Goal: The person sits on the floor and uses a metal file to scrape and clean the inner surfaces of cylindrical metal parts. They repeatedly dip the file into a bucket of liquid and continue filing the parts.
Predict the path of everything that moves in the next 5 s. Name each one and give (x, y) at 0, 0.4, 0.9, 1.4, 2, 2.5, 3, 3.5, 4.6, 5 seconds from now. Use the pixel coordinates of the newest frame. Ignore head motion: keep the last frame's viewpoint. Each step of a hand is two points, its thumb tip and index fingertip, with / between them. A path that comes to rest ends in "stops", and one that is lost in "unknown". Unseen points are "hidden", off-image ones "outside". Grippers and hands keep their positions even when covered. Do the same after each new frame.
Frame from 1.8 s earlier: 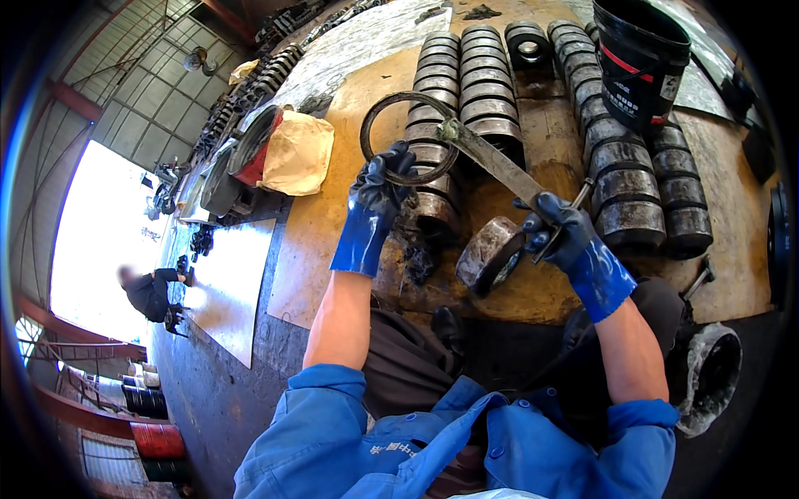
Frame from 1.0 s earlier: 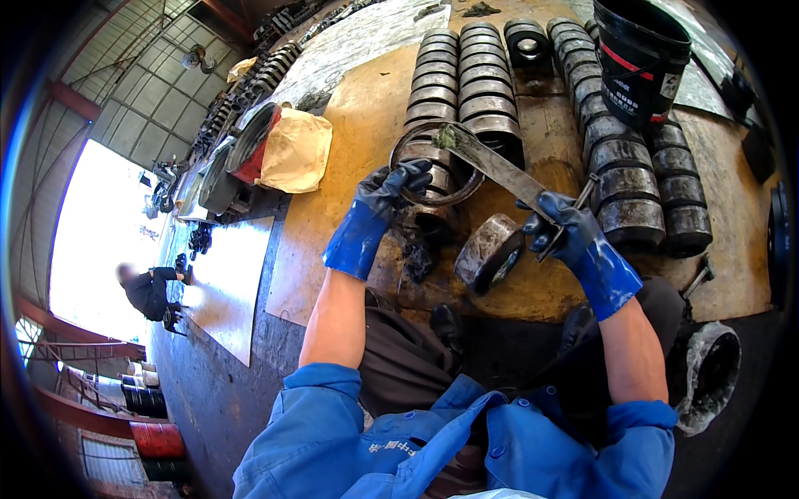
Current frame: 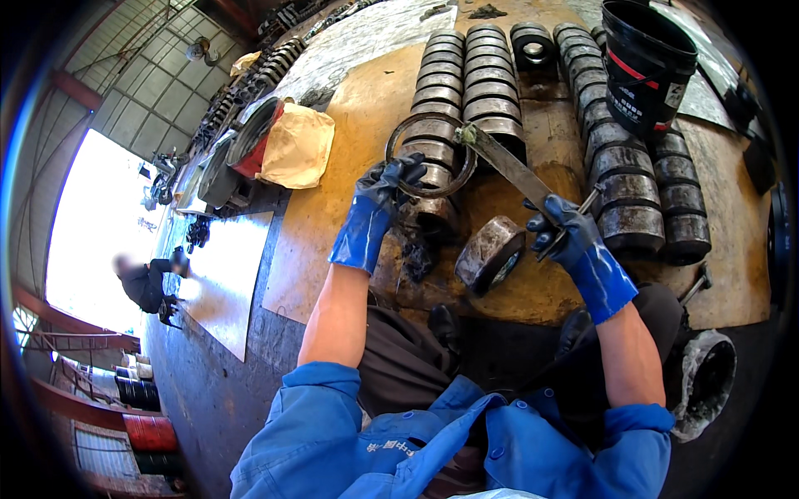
thin metal ring: (431, 155) (444, 168) (427, 160) (402, 161) (393, 178) (384, 178) (411, 173) (397, 164) (380, 122) (398, 121)
flat metal file with a crosswise bolt: (517, 176) (518, 178) (539, 150) (753, 257) (710, 385) (716, 349) (724, 341) (737, 293) (488, 165) (497, 164)
left hand: (396, 163)/(408, 160) (410, 169)/(422, 170) (408, 171)/(414, 164) (387, 184)/(392, 171) (361, 204)/(370, 193) (350, 212)/(358, 202) (384, 188)/(395, 175) (385, 185)/(397, 175) (355, 152)/(370, 139) (368, 149)/(383, 138)
right hand: (552, 197)/(533, 205) (551, 202)/(532, 207) (585, 181)/(559, 186) (760, 297)/(748, 288) (720, 375)/(715, 375) (719, 336)/(714, 346) (730, 326)/(726, 333) (753, 299)/(748, 299) (537, 199)/(512, 202) (538, 202)/(517, 204)

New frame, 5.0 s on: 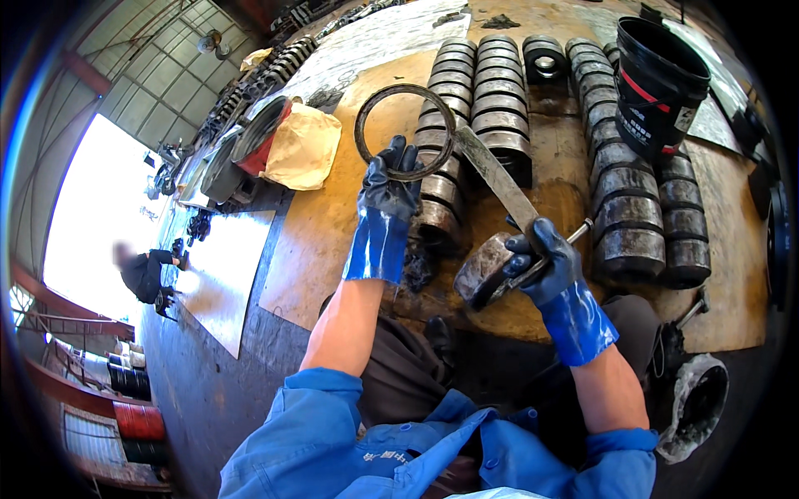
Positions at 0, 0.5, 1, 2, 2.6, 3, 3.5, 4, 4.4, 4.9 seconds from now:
thin metal ring: (404, 132) (433, 148) (410, 137) (464, 188) (457, 171) (461, 194) (427, 167) (424, 162) (422, 157) (436, 155)
flat metal file with a crosswise bolt: (502, 183) (523, 170) (498, 201) (500, 213) (532, 200) (519, 197) (524, 204) (501, 219) (478, 237) (491, 229)
left hand: (373, 159)/(388, 149) (390, 160)/(411, 155) (375, 162)/(394, 151) (427, 186)/(440, 187) (425, 173)/(435, 170) (447, 198)/(446, 191) (397, 169)/(409, 170) (393, 167)/(406, 165) (391, 165)/(404, 162) (400, 167)/(411, 162)
right hand: (541, 225)/(519, 224) (566, 210)/(539, 213) (543, 231)/(519, 234) (555, 232)/(532, 236) (562, 224)/(538, 226) (551, 229)/(530, 230) (560, 234)/(548, 232) (531, 251)/(530, 238) (513, 268)/(514, 254) (516, 266)/(513, 242)

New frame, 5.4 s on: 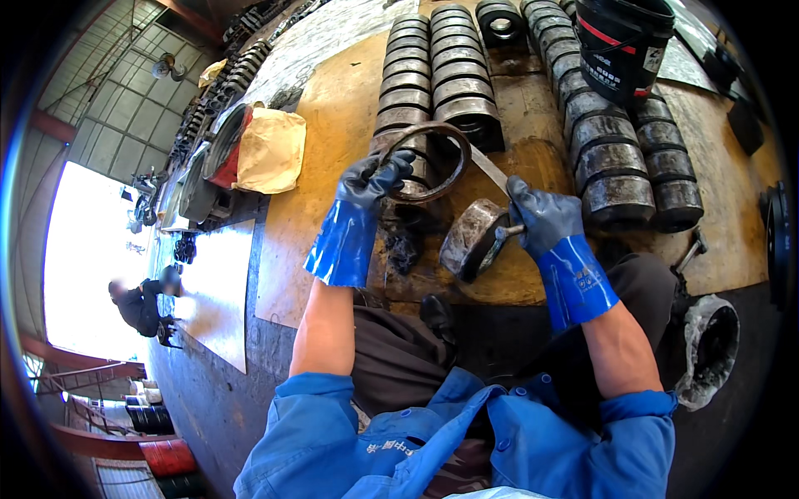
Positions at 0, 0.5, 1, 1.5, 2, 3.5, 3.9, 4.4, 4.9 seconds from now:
thin metal ring: (426, 162) (432, 196) (408, 189) (409, 190) (400, 203) (398, 183) (393, 159) (404, 142) (405, 148)
flat metal file with a crosswise bolt: (494, 176) (468, 175) (561, 91) (744, 283) (704, 352) (678, 433) (755, 352) (559, 132) (510, 146)
left hand: (393, 165)/(402, 162) (417, 194)/(414, 184) (403, 184)/(397, 178) (391, 181)/(396, 177) (384, 195)/(392, 193) (368, 181)/(378, 174) (361, 171)/(376, 161) (361, 169)/(381, 157) (368, 158)/(382, 153)
right hand: (519, 209)/(516, 187) (514, 212)/(495, 187) (605, 157)/(595, 136) (741, 310)/(736, 305) (692, 347)/(694, 350) (671, 454)/(667, 447) (745, 385)/(743, 369) (606, 160)/(581, 161) (549, 168)/(531, 175)

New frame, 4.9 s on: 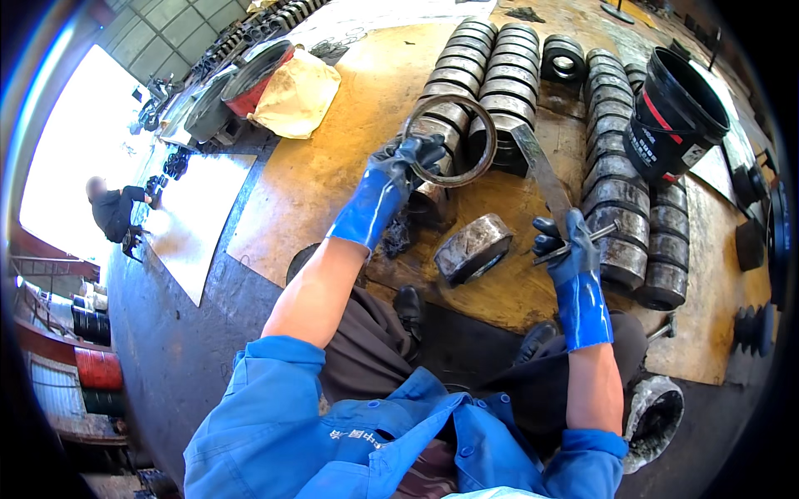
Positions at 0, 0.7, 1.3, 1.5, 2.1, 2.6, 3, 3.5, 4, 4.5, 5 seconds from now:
thin metal ring: (449, 141) (453, 141) (504, 152) (534, 152) (485, 173) (479, 158) (459, 159) (462, 177) (457, 157) (452, 140) (447, 111)
flat metal file with a crosswise bolt: (546, 178) (535, 191) (539, 181) (536, 183) (519, 197) (497, 214) (534, 192) (528, 191) (518, 196) (506, 202) (488, 199)
left hand: (411, 137)/(425, 138) (421, 144)/(436, 142) (464, 177)/(469, 164) (442, 149)/(444, 138) (511, 144)/(480, 135) (488, 139)/(467, 135) (455, 143)/(443, 145) (461, 163)/(451, 162) (444, 149)/(443, 153) (427, 146)/(434, 150) (418, 134)/(429, 131)
right hand: (573, 211)/(554, 211) (577, 227)/(554, 228) (565, 213)/(546, 205) (559, 212)/(543, 202) (539, 217)/(524, 210) (524, 246)/(522, 231) (555, 242)/(558, 222) (552, 230)/(547, 217) (538, 224)/(530, 228) (527, 226)/(513, 231) (513, 229)/(497, 231)

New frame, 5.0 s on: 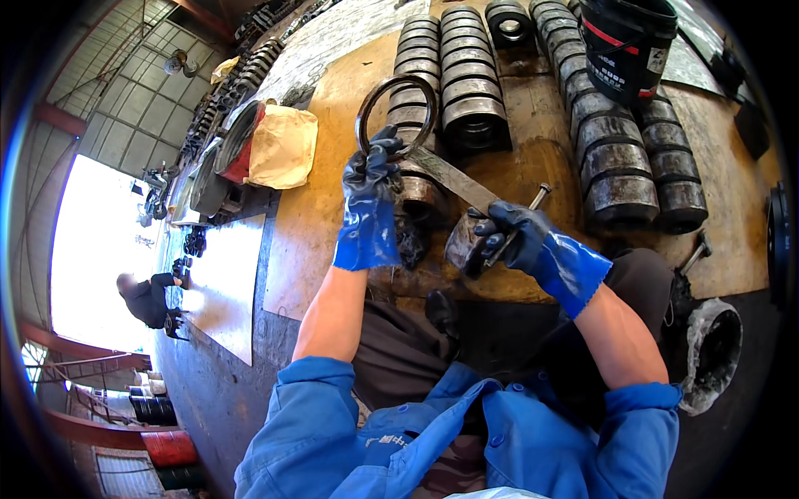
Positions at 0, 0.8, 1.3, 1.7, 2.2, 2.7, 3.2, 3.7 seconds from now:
thin metal ring: (397, 119) (417, 160) (424, 171) (425, 167) (438, 173) (424, 166) (390, 130) (391, 126)
flat metal file with a crosswise bolt: (459, 185) (470, 163) (452, 180) (481, 164) (490, 172) (481, 177) stops
left hand: (378, 149)/(390, 142) (405, 175)/(407, 171) (406, 177)/(410, 174) (405, 172)/(412, 175) (422, 177)/(428, 181) (406, 172)/(414, 176) (372, 157)/(387, 149) (377, 157)/(386, 150)
right hand: (493, 204)/(479, 211) (512, 207)/(501, 184) (502, 222)/(480, 194) (521, 212)/(509, 185) (515, 196)/(507, 186) (514, 204)/(506, 196) (532, 191)/(514, 198) (529, 190)/(515, 195)

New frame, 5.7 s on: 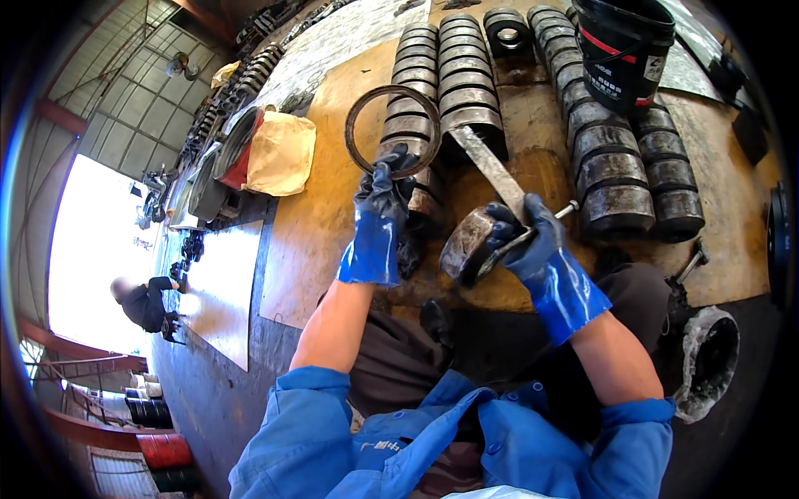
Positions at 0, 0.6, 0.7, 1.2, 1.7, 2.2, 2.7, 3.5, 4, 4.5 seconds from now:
thin metal ring: (393, 131) (438, 145) (439, 143) (458, 162) (487, 92) outside hidden hidden hidden hidden
flat metal file with a crosswise bolt: (494, 175) (511, 159) (512, 153) (469, 169) (655, 120) (699, 136) (697, 117) (630, 128) (589, 137) (580, 156)
left hand: (381, 165)/(395, 156) (416, 177)/(420, 163) (416, 176)/(421, 166) (437, 181)/(443, 173) (459, 100)/(476, 104) (577, 3)/(574, 9) (461, 76)/(476, 88) (395, 239)/(410, 236) (419, 251)/(437, 261) (431, 251)/(457, 254)
right hand: (536, 194)/(503, 197) (545, 190)/(519, 188) (545, 190)/(522, 187) (522, 202)/(498, 205) (678, 179)/(653, 164) (709, 200)/(699, 185) (714, 182)/(703, 159) (661, 182)/(632, 159) (634, 180)/(612, 180) (619, 188)/(596, 181)

